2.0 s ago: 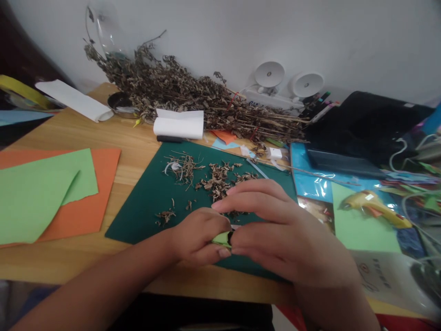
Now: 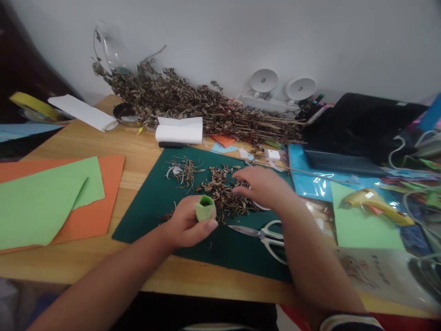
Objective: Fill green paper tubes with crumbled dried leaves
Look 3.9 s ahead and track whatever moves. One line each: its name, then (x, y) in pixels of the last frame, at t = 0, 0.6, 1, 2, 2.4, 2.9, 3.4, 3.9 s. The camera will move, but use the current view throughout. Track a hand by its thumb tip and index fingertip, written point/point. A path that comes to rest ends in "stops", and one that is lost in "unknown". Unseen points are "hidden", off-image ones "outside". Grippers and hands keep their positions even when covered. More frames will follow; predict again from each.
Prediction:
green paper tube: (205, 210) (216, 217) (182, 194) (173, 182) (169, 177) (170, 172) (203, 179) (227, 189)
left hand: (218, 226)/(210, 230) (223, 229)/(217, 234) (179, 166)/(186, 182) (157, 163)/(167, 173) (150, 163)/(162, 169) (155, 161)/(168, 162) (190, 164)/(205, 163) (184, 173)/(183, 171)
right hand: (237, 188)/(237, 181) (235, 180)/(233, 174) (227, 184)/(225, 180) (216, 200)/(214, 200) (215, 196)/(209, 193) (219, 191)/(215, 197) (226, 224)/(229, 185) (253, 201)/(252, 192)

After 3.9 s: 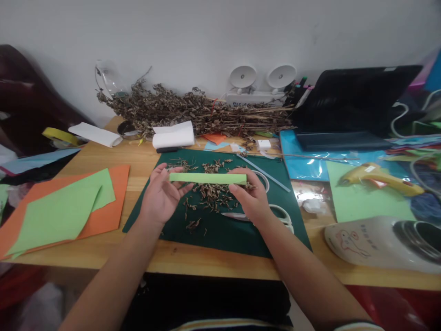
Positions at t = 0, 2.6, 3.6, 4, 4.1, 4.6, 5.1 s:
green paper tube: (207, 178) (190, 185) (193, 183) (192, 180) (193, 181) (191, 180) (173, 165)
left hand: (170, 170)/(169, 168) (189, 172)/(183, 182) (186, 171)/(182, 181) (185, 170)/(180, 181) (185, 170)/(179, 181) (184, 169)/(177, 179) (176, 165)/(169, 176)
right hand: (229, 186)/(229, 178) (190, 190)/(187, 188) (190, 198)/(194, 187) (197, 185)/(193, 182) (196, 186)/(191, 182) (199, 198)/(198, 187) (207, 197)/(206, 190)

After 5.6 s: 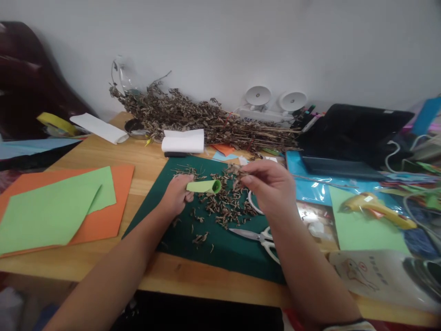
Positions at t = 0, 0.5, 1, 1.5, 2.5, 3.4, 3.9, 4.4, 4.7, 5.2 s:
pinch of crumbled dried leaves: (234, 175) (232, 178) (228, 186) (231, 185) (234, 181) (229, 180) (226, 180) hidden hidden hidden
right hand: (239, 178)/(240, 171) (235, 185)/(239, 178) (229, 191)/(230, 187) (230, 193)/(235, 191) (232, 192)/(233, 189) (232, 187)/(231, 186) (226, 194)/(224, 189) (228, 192)/(225, 184) (235, 188)/(232, 187) (234, 196)/(231, 190)

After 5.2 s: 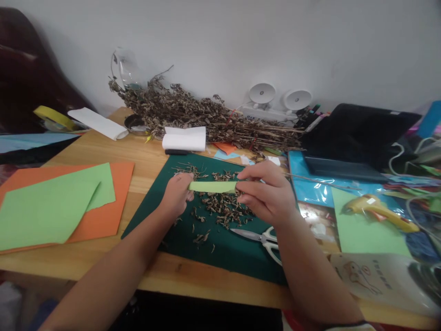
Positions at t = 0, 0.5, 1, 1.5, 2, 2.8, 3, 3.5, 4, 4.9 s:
green paper tube: (210, 187) (209, 184) (210, 186) (209, 186) (198, 170) (196, 170) (199, 175) (207, 179) stops
clump of crumbled dried leaves: hidden hidden hidden hidden (225, 192) (218, 193) (226, 175) (243, 165) (236, 164) (243, 168)
left hand: (196, 175)/(188, 184) (196, 175)/(189, 183) (196, 175)/(188, 183) (195, 175)/(189, 183) (191, 171)/(184, 179) stops
right hand: (239, 197)/(236, 191) (246, 198)/(245, 188) (242, 187)/(246, 187) (234, 211)/(231, 196) (233, 181)/(231, 174) (223, 194)/(218, 195) (229, 181)/(224, 175) (241, 169)/(247, 162) (234, 173)/(240, 173) (234, 179)/(237, 180)

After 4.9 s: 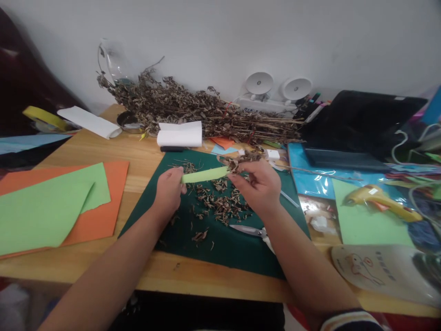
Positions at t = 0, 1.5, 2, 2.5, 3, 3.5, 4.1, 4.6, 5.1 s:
clump of crumbled dried leaves: (238, 163) (241, 165) (236, 172) (236, 174) (234, 173) (236, 172) (233, 171) stops
right hand: (230, 175)/(233, 176) (229, 182)/(234, 183) (238, 183)/(229, 181) (233, 182)/(232, 176) (234, 180)/(236, 178) (238, 177)/(236, 179) (232, 189)/(231, 182) (225, 192)/(226, 173) (238, 182)/(228, 175)

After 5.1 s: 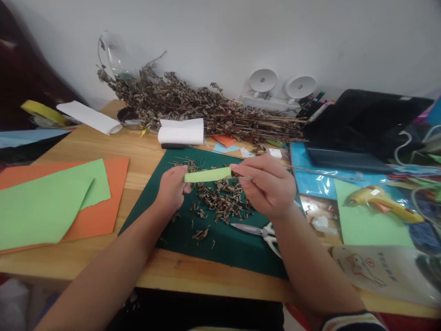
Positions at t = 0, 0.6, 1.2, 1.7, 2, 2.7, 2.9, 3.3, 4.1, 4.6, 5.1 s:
green paper tube: (206, 175) (208, 174) (210, 175) (212, 180) (211, 181) (211, 182) (212, 183) (212, 184) (211, 180) stops
clump of crumbled dried leaves: (236, 172) (238, 170) (238, 172) (241, 178) (239, 180) (241, 181) (241, 182) (240, 184) (239, 177) stops
left hand: (190, 168)/(185, 174) (191, 169)/(185, 175) (193, 170)/(186, 176) (196, 172)/(189, 178) stops
right hand: (242, 180)/(231, 173) (243, 176)/(237, 176) (243, 176)/(236, 174) (241, 179)/(244, 182) (240, 185)/(238, 182) (247, 181)/(245, 180) (247, 180)/(246, 181) (243, 185)/(243, 186) (238, 178)/(242, 179) stops

